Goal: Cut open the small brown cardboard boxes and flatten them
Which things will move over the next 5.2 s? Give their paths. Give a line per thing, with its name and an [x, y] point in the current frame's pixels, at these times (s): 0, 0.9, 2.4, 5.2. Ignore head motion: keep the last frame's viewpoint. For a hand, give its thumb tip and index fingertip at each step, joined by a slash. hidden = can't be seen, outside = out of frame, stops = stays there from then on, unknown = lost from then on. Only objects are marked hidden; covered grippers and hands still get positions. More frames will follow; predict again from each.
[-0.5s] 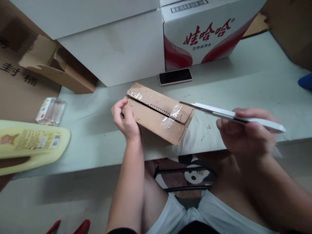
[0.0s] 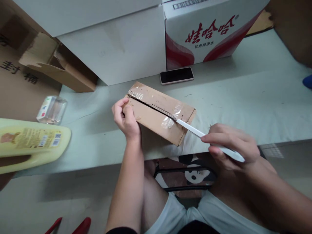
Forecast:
small brown cardboard box: [160, 114] hidden [165, 109] [146, 103]
white utility knife: [207, 138] [198, 106] hidden hidden
right hand: [211, 148]/[200, 144] [193, 119]/[193, 109] [183, 136]/[184, 111] [197, 111]/[198, 106]

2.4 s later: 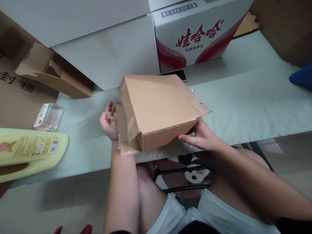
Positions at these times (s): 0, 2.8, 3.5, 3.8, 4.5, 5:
small brown cardboard box: [158, 112] [141, 106] outside [248, 20] stops
small brown cardboard box: [58, 73] [58, 73] [58, 73] [58, 73] [58, 73] [53, 79]
right hand: [176, 136]/[177, 112] [188, 112]/[191, 107] outside [253, 57]/[251, 58] [101, 103]/[95, 101] [63, 99]/[58, 95]

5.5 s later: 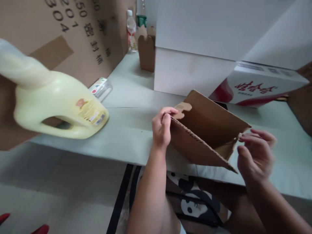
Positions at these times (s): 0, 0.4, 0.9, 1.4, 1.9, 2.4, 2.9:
small brown cardboard box: [207, 133] [222, 134] [206, 126] [247, 122] [220, 135] [207, 137] [205, 130]
left hand: [165, 112]/[175, 112] [206, 115]/[200, 102] [184, 109]/[185, 104] unknown
right hand: [231, 141]/[238, 137] [250, 144]/[249, 136] [247, 142]/[232, 135] [265, 148]/[268, 128] [257, 151]/[243, 139] [253, 138]/[235, 133] [234, 141]/[233, 138]

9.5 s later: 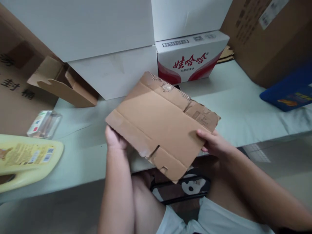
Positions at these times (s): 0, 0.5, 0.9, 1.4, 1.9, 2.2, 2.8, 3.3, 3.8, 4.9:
small brown cardboard box: [161, 125] [287, 55] [230, 49] stops
small brown cardboard box: [67, 84] [67, 84] [67, 84] [67, 84] [63, 84] [84, 118] [164, 125] [157, 124] [159, 105] [165, 118]
left hand: [111, 119]/[119, 117] [118, 119]/[122, 119] [109, 119]/[113, 121] [81, 133]/[84, 134] [71, 138]/[75, 140] [46, 158]/[46, 155] [133, 116]/[130, 107] [128, 117]/[132, 110] [139, 118]/[149, 123] [132, 116]/[132, 117]
right hand: [196, 131]/[195, 135] [280, 84]/[289, 81] [197, 101]/[196, 101] [121, 114]/[118, 113] [66, 102]/[61, 99] [98, 125]/[99, 132] [187, 122]/[186, 115] [194, 119]/[189, 113] [185, 135]/[184, 111] [185, 136]/[178, 123]

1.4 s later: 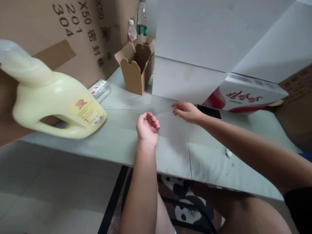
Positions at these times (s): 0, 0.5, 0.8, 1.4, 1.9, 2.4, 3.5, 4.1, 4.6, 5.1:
small brown cardboard box: [136, 66] [136, 67] [151, 101] [217, 139] [204, 136] [215, 120] [225, 134] [202, 136] [207, 129] [221, 127]
white utility knife: [228, 152] [228, 152] [228, 152] [228, 152] [228, 152] [228, 152] [228, 152] [231, 140] [248, 140] [273, 157]
left hand: [146, 113]/[150, 115] [135, 113]/[138, 116] [117, 120]/[119, 118] [202, 120]/[201, 111] [188, 118]/[192, 114] [199, 123]/[193, 131] [190, 118]/[184, 119] [199, 125]/[200, 119] [204, 127]/[201, 117] [235, 151]/[232, 138]
right hand: [174, 112]/[170, 109] [135, 81]/[131, 77] [177, 114]/[173, 121] [246, 147]/[241, 140] [246, 147]/[237, 139] [246, 159]/[252, 137] [245, 159]/[243, 144] [228, 148]/[227, 141] [242, 146]/[239, 143] [278, 171]/[264, 159]

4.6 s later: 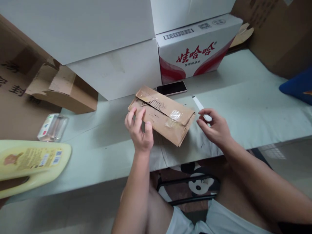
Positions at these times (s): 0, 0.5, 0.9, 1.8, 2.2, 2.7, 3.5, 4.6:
small brown cardboard box: [162, 117] [164, 112] [165, 111] [164, 113] [156, 121] [144, 118] [152, 117] [157, 136]
white utility knife: [202, 109] [209, 129] [208, 127] [226, 101] [201, 105] [199, 103] stops
left hand: [146, 122]/[144, 110] [174, 137]/[177, 120] [177, 135]/[178, 122] [171, 137]/[175, 124] [138, 148]/[149, 138] [112, 143]/[112, 132] [123, 136]/[134, 134] unknown
right hand: [199, 119]/[198, 116] [217, 142]/[208, 131] [210, 136]/[205, 131] [218, 119]/[213, 117] [193, 123]/[192, 115] [172, 138]/[170, 122] [175, 128]/[183, 107] [196, 122]/[187, 114]

